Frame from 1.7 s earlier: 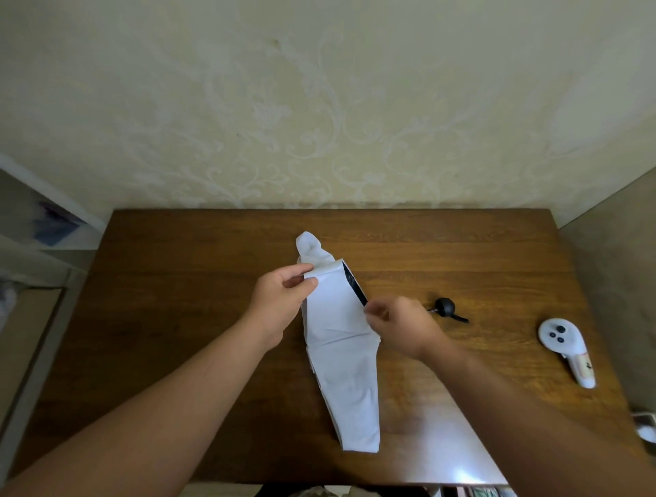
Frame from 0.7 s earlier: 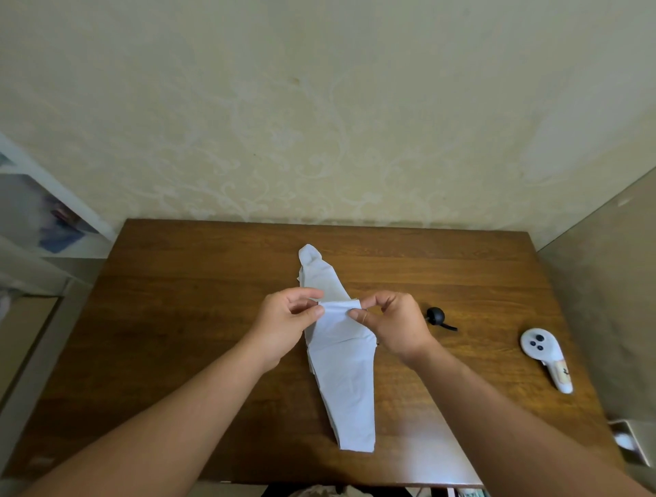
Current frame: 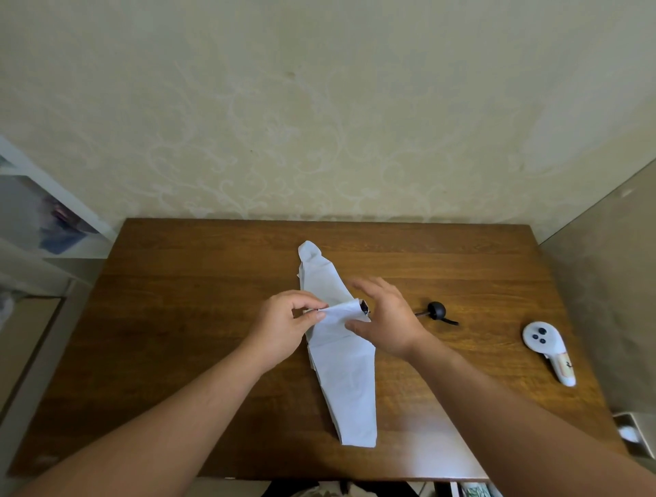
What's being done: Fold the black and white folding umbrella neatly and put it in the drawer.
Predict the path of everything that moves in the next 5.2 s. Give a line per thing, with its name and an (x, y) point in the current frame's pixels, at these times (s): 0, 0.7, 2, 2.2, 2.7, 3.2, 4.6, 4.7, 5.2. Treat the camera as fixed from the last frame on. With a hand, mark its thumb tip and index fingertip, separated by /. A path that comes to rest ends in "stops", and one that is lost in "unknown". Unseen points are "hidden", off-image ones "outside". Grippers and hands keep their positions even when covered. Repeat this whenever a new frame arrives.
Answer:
black and white folding umbrella: (340, 341) (339, 323) (341, 335) (344, 332) (340, 325) (337, 317) (336, 337) stops
left hand: (323, 312)/(329, 305) (330, 359)/(336, 355) (340, 436)/(349, 429) (342, 352)/(341, 358) (322, 287)/(319, 279) (335, 269)/(336, 272) (319, 309)/(321, 298) (320, 313)/(320, 300) (319, 301)/(316, 294)
right hand: (348, 323)/(345, 283) (374, 362)/(359, 362) (368, 412)/(353, 369) (368, 420)/(353, 365) (358, 407)/(344, 355) (360, 342)/(354, 329) (344, 298)/(346, 308) (339, 296)/(339, 308) (337, 294)/(336, 299)

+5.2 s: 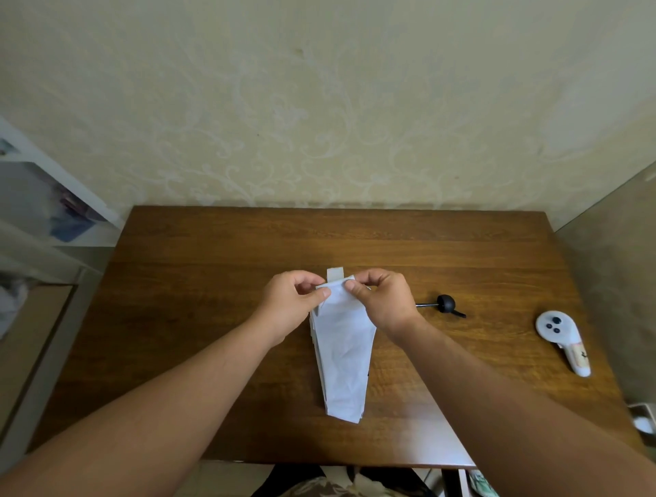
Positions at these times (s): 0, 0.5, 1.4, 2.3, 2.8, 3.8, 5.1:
black and white folding umbrella: (343, 324) (344, 322) (347, 323) (346, 331) (354, 330) (345, 345) (346, 362)
left hand: (328, 288)/(324, 281) (335, 290)/(328, 278) (340, 359)/(348, 328) (314, 405)/(329, 416) (343, 310)/(345, 300) (340, 350)/(332, 314) (348, 351)/(338, 323)
right hand: (346, 281)/(345, 286) (344, 290)/(353, 271) (344, 379)/(352, 376) (369, 446)/(349, 429) (377, 451)/(350, 433) (341, 327)/(339, 316) (350, 353)/(349, 329)

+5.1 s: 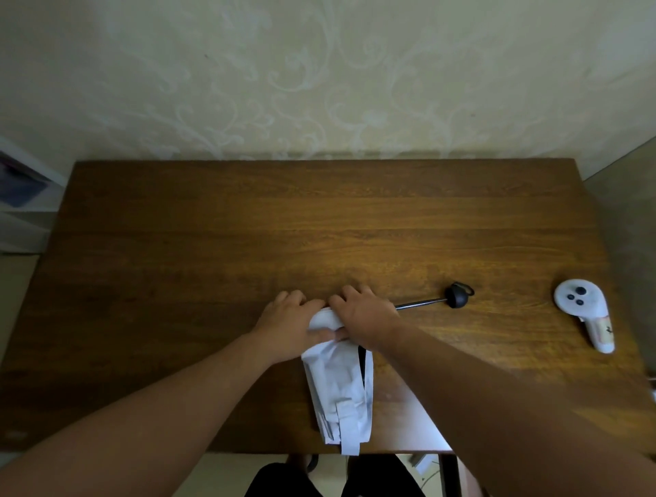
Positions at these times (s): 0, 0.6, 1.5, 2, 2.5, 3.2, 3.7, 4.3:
black and white folding umbrella: (333, 343) (316, 325) (220, 222) (214, 244) (292, 207) (264, 248) (268, 289) (272, 259)
left hand: (334, 332)/(324, 298) (309, 340)/(309, 309) (160, 239)/(193, 193) (189, 280)/(169, 215) (273, 271)/(274, 192) (221, 287)/(212, 229) (233, 341)/(209, 283) (223, 332)/(209, 271)
right hand: (337, 332)/(337, 304) (311, 329)/(320, 302) (275, 252)/(279, 230) (298, 301)/(277, 286) (274, 236)/(306, 157) (302, 291)/(336, 266) (279, 315)/(284, 270) (306, 302)/(359, 263)

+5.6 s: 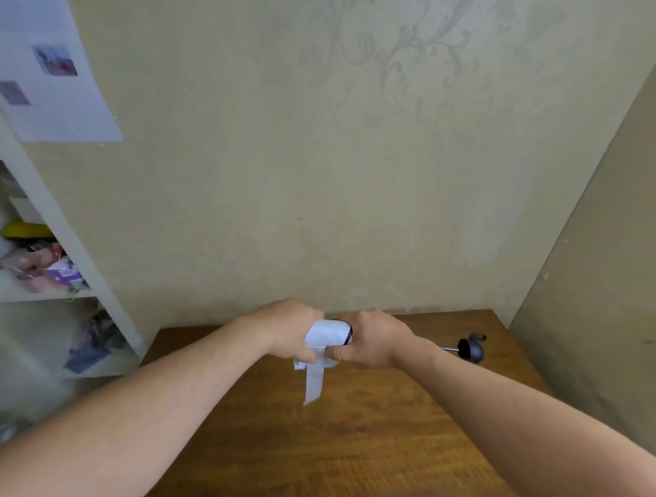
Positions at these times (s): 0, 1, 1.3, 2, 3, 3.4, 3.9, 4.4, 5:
black and white folding umbrella: (328, 335) (320, 340) (321, 337) (327, 338) (323, 331) (319, 330) (318, 330) (308, 340) (301, 335)
left hand: (315, 356)/(311, 334) (309, 366)/(307, 342) (299, 351)/(300, 339) (309, 362)/(318, 327) (306, 352)/(311, 331) (299, 355)/(305, 335) (298, 353)/(300, 339) (309, 369)/(305, 339) (296, 361)/(299, 328)
right hand: (330, 352)/(349, 342) (328, 351)/(328, 324) (329, 371)/(327, 356) (322, 360)/(329, 343) (315, 344)/(330, 343) (317, 350)/(340, 342) (318, 345)/(325, 322) (307, 361)/(323, 355) (299, 354)/(301, 323)

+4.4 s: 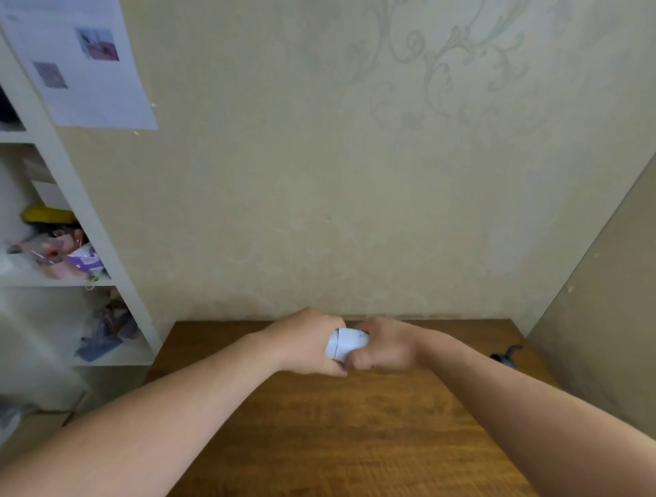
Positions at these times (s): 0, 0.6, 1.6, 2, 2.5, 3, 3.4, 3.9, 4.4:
black and white folding umbrella: (347, 343) (339, 338) (388, 325) (380, 319) (359, 314) (368, 302) (368, 303) (352, 302) (290, 279)
left hand: (349, 374)/(343, 342) (336, 365)/(336, 330) (361, 309)/(346, 286) (358, 302)/(341, 275) (346, 293)/(345, 248) (336, 246)/(353, 252) (356, 267)/(365, 254) (341, 266)/(345, 250) (267, 258)/(276, 252)
right hand: (348, 365)/(363, 360) (338, 358)/(338, 325) (380, 302)/(362, 323) (372, 299)/(349, 321) (366, 291)/(341, 339) (377, 292)/(356, 338) (371, 295)/(348, 340) (380, 301)/(349, 326) (410, 347)/(398, 353)

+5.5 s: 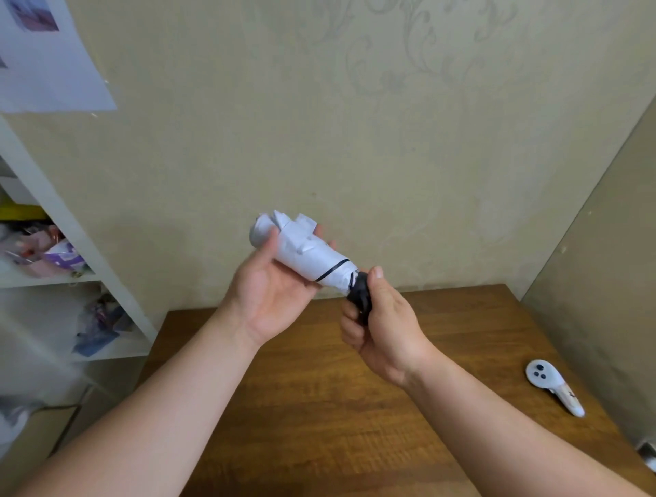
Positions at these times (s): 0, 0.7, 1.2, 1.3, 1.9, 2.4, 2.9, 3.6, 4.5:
black and white folding umbrella: (313, 258) (307, 257) (316, 261) (320, 268) (349, 269) (364, 263) (360, 266) (356, 275) (366, 274)
left hand: (288, 223)/(317, 227) (349, 278)/(362, 272) (289, 228)/(320, 236) (300, 233)/(323, 242) (319, 245)/(328, 252) (345, 251)/(357, 260) (340, 260)/(352, 266) (340, 242)/(338, 249) (334, 252)/(335, 250)
right hand: (374, 267)/(341, 282) (373, 264)/(339, 273) (343, 292)/(352, 252) (344, 301)/(348, 261) (365, 250)/(339, 278) (361, 252)/(353, 255) (375, 246)/(345, 264) (372, 257)/(342, 271) (374, 262)/(350, 256)

